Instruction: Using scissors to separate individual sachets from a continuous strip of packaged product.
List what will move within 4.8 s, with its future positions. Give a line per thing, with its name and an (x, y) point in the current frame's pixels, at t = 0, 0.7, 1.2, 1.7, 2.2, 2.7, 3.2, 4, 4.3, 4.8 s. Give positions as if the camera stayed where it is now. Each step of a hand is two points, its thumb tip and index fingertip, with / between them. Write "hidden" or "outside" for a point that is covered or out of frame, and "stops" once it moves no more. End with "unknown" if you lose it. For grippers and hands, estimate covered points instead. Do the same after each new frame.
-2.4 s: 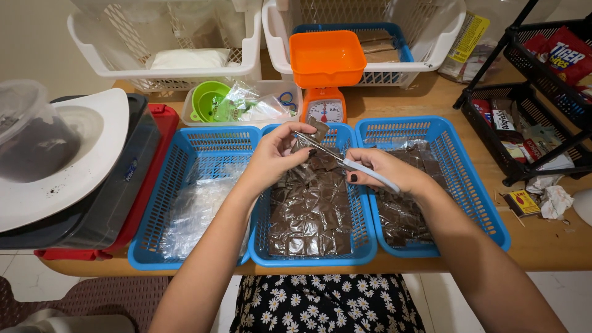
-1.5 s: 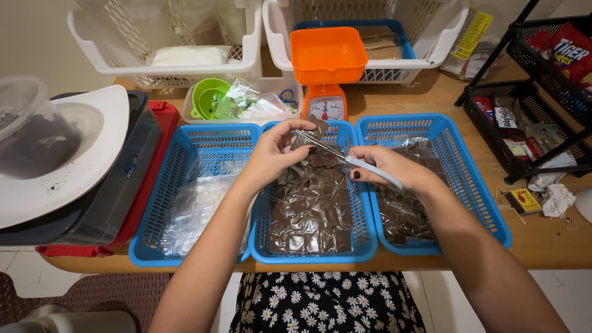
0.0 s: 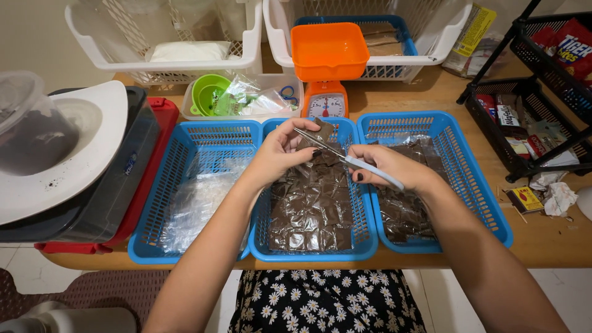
left hand: (318, 152)/(317, 126) (322, 154)/(321, 127) (315, 148)/(314, 120) (318, 151)/(319, 123) (319, 152)/(319, 124) (313, 146)/(312, 116) (314, 148)/(313, 117) (322, 156)/(322, 124) (324, 157)/(325, 124) (325, 159)/(327, 127)

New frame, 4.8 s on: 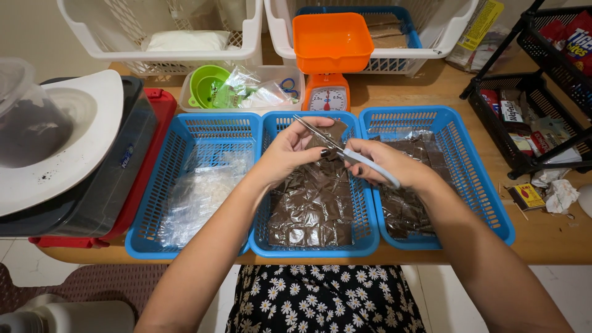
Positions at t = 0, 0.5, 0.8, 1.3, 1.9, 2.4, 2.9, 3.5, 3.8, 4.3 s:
grey-handled scissors: (344, 152) (367, 124) (354, 129) (360, 126) (369, 119) (371, 118) (378, 111) (375, 112) stops
strip of brown sachets: (326, 139) (325, 141) (327, 145) (327, 151) (331, 153) (334, 153) (340, 150) stops
left hand: (328, 153)/(331, 121) (325, 150)/(327, 111) (327, 157)/(330, 113) (329, 168)/(328, 125) (314, 156)/(317, 132) (322, 155)/(329, 137) (331, 162)/(339, 145) (331, 161)/(339, 150) (332, 160)/(337, 150) (326, 160)/(336, 146)
right hand: (349, 171)/(348, 169) (366, 144)/(360, 145) (346, 152)/(349, 143) (348, 149)/(350, 137) (357, 144)/(360, 133) (356, 143)/(358, 131) (357, 135)/(361, 123) stops

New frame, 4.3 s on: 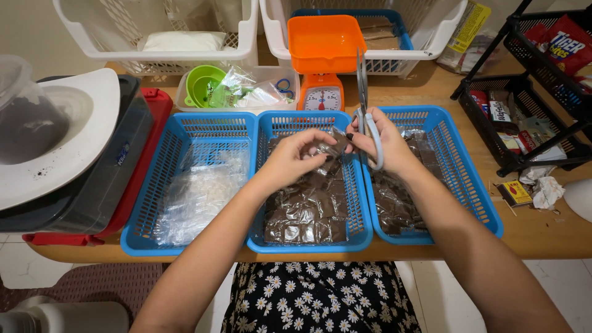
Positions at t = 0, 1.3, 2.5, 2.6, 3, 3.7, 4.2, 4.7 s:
grey-handled scissors: (365, 111) (351, 151) stops
strip of brown sachets: (332, 146) (311, 128) (313, 128) stops
left hand: (320, 157)/(330, 144) (304, 143)/(310, 123) (307, 145)/(312, 122) (308, 145)/(313, 122) (308, 145)/(313, 122) (312, 148)/(318, 123) stops
right hand: (349, 136)/(355, 125) (348, 163)/(359, 165) stops

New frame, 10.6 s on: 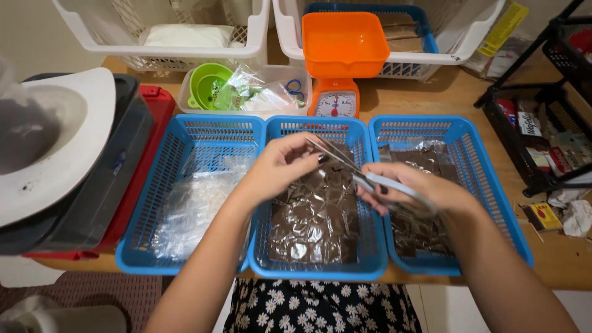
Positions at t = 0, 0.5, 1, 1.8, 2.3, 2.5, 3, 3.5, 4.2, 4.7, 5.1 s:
grey-handled scissors: (363, 175) (363, 177) (358, 178) (360, 178) (355, 179) (355, 180) (359, 179) (360, 179) (353, 178) stops
left hand: (327, 163)/(334, 152) (323, 158)/(326, 148) (329, 164)/(333, 152) (320, 156)/(326, 132) (325, 170)/(333, 148) (326, 169)/(334, 147) (320, 161)/(327, 134) (320, 164)/(328, 138) (325, 170)/(333, 147) (329, 174)/(338, 151) (332, 176)/(341, 152)
right hand: (372, 186)/(365, 198) (372, 189)/(364, 201) (368, 186)/(359, 201) (373, 189)/(365, 202) (362, 192)/(361, 200) (362, 191)/(362, 202) (371, 191)/(363, 203) (366, 195)/(374, 202) (363, 195)/(369, 202) stops

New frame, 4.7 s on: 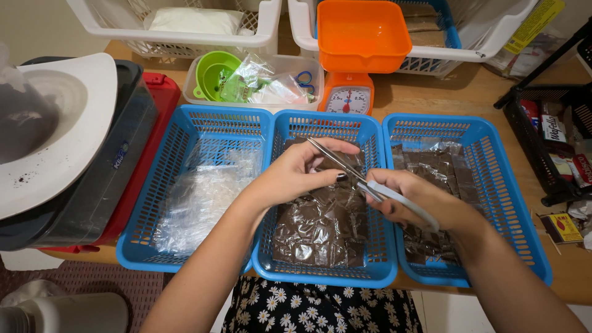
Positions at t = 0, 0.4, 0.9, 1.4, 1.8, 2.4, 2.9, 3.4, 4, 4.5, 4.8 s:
grey-handled scissors: (366, 183) (365, 182) (365, 182) (385, 158) (385, 144) (389, 139) (394, 127) (393, 131) (390, 132) (386, 153) (392, 163)
strip of brown sachets: (339, 167) (340, 168) (339, 169) (339, 168) (344, 171) (351, 168) (351, 161) (355, 159) (337, 141) (326, 128) (324, 124)
left hand: (342, 176)/(354, 151) (345, 179)/(357, 153) (348, 180)/(360, 155) (342, 180)/(357, 143) (343, 181)/(356, 134) (346, 192)/(358, 141) (340, 177)/(351, 154) (343, 180)/(353, 167) (331, 159)/(339, 143) (321, 147)/(325, 129) (320, 143)/(322, 126)
right hand: (378, 204)/(376, 208) (377, 206)/(375, 206) (381, 204)/(372, 205) (385, 171)/(375, 169) (370, 174)/(373, 164) (367, 168)/(378, 150) (373, 153)/(385, 138) (373, 156)/(384, 142) (379, 151)/(386, 146) (380, 171)/(387, 170) (390, 187)/(397, 186)

